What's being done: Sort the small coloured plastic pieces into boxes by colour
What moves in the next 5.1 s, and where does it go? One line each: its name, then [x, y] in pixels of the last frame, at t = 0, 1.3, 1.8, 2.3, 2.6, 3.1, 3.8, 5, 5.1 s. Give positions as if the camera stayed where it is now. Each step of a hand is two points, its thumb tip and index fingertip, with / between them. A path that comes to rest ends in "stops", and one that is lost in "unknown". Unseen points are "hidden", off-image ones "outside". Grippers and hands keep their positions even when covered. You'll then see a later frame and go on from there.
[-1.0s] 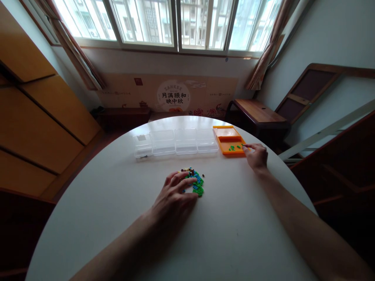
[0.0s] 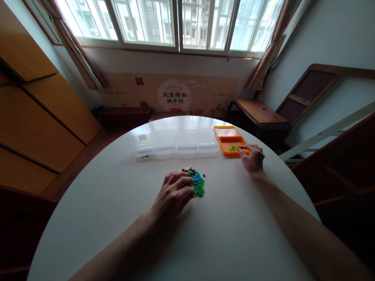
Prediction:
small green plastic piece: hidden [192, 189] [220, 155] [231, 145] hidden hidden hidden hidden hidden
small green plastic piece: hidden hidden hidden hidden hidden hidden [191, 181] [226, 151] hidden
left hand: [194, 193]/[195, 193] [190, 193]/[194, 195] [193, 193]/[196, 192] [190, 191]/[191, 193] [190, 191]/[194, 190] [191, 188]/[193, 189] [189, 182]/[190, 183] [193, 193]/[199, 194] [192, 193]/[197, 195]
right hand: [240, 148]/[239, 148] [192, 190]/[191, 190] [220, 156]/[220, 156] [233, 144]/[232, 144] [232, 145]/[230, 144] [209, 164]/[208, 162] [193, 184]/[192, 183] [226, 151]/[225, 149] [222, 153]/[221, 151]

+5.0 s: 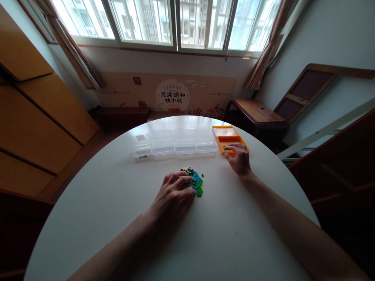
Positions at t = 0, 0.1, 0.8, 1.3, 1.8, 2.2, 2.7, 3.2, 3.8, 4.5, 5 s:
small green plastic piece: hidden hidden [191, 185] [190, 185] [203, 166] [230, 147] hidden hidden hidden hidden hidden
left hand: [191, 194]/[197, 194] [191, 193]/[195, 195] [189, 186]/[189, 186] [189, 185]/[189, 187] [190, 188]/[189, 190] [191, 190]/[191, 190] [189, 190]/[191, 189] [191, 195]/[195, 191] [192, 192]/[194, 193] [189, 185]/[189, 185] [190, 185]/[190, 185]
right hand: [224, 151]/[224, 149] [220, 153]/[220, 151] [192, 188]/[189, 185] [190, 189]/[188, 186] [204, 167]/[203, 167] [231, 146]/[230, 146] [227, 151]/[225, 149] [227, 157]/[222, 155] [206, 174]/[202, 176] [193, 187]/[193, 191] [193, 184]/[193, 187]

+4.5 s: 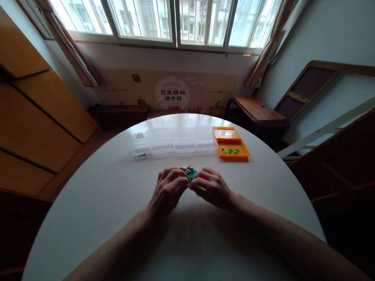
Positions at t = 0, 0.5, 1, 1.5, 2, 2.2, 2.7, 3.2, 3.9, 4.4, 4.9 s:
small green plastic piece: [190, 185] [191, 184] [189, 184] [221, 155] [227, 151] hidden hidden hidden hidden hidden hidden
left hand: [187, 184]/[188, 185] [189, 184]/[189, 184] [189, 184]/[187, 184] [186, 182]/[185, 182] [171, 181]/[180, 180] [173, 184]/[179, 185] [191, 195]/[201, 193] [190, 192]/[195, 194] [192, 196]/[198, 195] [192, 197]/[196, 199] [187, 184]/[188, 185]
right hand: [191, 187]/[192, 190] [192, 184]/[192, 186] [192, 185]/[192, 186] [222, 154]/[222, 155] [228, 151]/[226, 150] [223, 155]/[220, 155] [218, 159]/[215, 159] [216, 161]/[213, 161] [212, 163]/[209, 164] [211, 164]/[209, 165] [192, 188]/[192, 185]

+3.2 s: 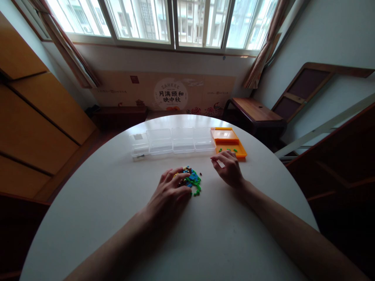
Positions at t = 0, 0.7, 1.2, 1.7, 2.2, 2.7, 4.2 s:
small green plastic piece: hidden hidden hidden [189, 184] [188, 183] [221, 152] hidden
left hand: [188, 191]/[193, 193] [190, 195]/[196, 195] [190, 196]/[194, 199] [185, 184]/[186, 185] [186, 183]/[187, 185] [186, 190]/[192, 189] [187, 185]/[189, 185]
right hand: [214, 160]/[211, 161] [210, 163]/[207, 164] [209, 164]/[206, 165] [190, 187]/[190, 185] [190, 186]/[190, 187] [221, 151]/[220, 152] [192, 187]/[192, 185]

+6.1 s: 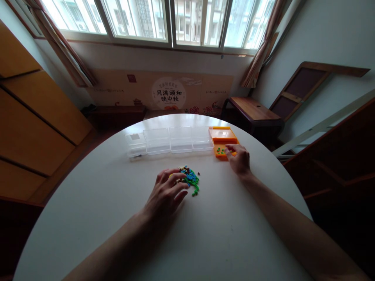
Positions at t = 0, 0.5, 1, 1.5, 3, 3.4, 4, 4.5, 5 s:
small green plastic piece: hidden hidden hidden [186, 186] [222, 151] hidden hidden hidden hidden
left hand: [186, 190]/[189, 189] [189, 197]/[196, 197] [186, 192]/[190, 194] [185, 187]/[185, 187] [186, 194]/[197, 184] [186, 191]/[192, 191] [186, 186]/[187, 188] [185, 186]/[185, 186] [188, 188]/[182, 189]
right hand: [226, 149]/[225, 147] [222, 151]/[220, 150] [212, 157]/[210, 157] [188, 189]/[188, 190] [223, 151]/[222, 152] [220, 153]/[219, 154] [195, 179]/[195, 181] [189, 189]/[186, 188] [189, 190]/[188, 191]

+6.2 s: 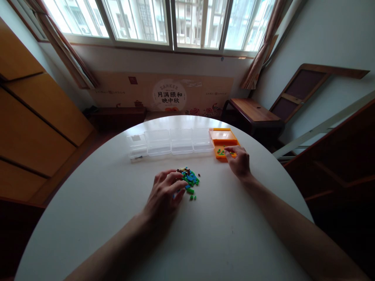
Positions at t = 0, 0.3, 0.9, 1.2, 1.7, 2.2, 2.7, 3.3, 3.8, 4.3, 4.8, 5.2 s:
small green plastic piece: hidden hidden [187, 188] [188, 187] [217, 153] [225, 149] hidden hidden hidden hidden hidden hidden
small green plastic piece: [191, 198] [191, 198] [191, 198] [191, 198] [191, 198] [191, 198] [190, 197] [187, 188] [196, 178] [226, 150] hidden hidden
small green plastic piece: [195, 197] [195, 197] [195, 197] [195, 197] [195, 197] [195, 197] [195, 197] [195, 197] [195, 197] [195, 197] [191, 194] [188, 192]
left hand: [184, 188]/[188, 186] [187, 192]/[191, 193] [186, 188]/[186, 188] [185, 187]/[186, 185] [189, 199]/[193, 193] [188, 198]/[193, 195] [188, 196]/[190, 198] [185, 188]/[187, 189] [188, 195]/[194, 192] [189, 197]/[197, 192] [188, 198]/[193, 202] [188, 193]/[187, 192]
right hand: [226, 150]/[224, 150] [217, 156]/[214, 156] [191, 191]/[191, 189] [191, 188]/[193, 187] [217, 154]/[218, 155] [226, 151]/[224, 149] [207, 165]/[205, 164] [188, 189]/[189, 191] [196, 179]/[197, 179] [227, 149]/[226, 150] [220, 154]/[218, 153] [195, 184]/[194, 183]

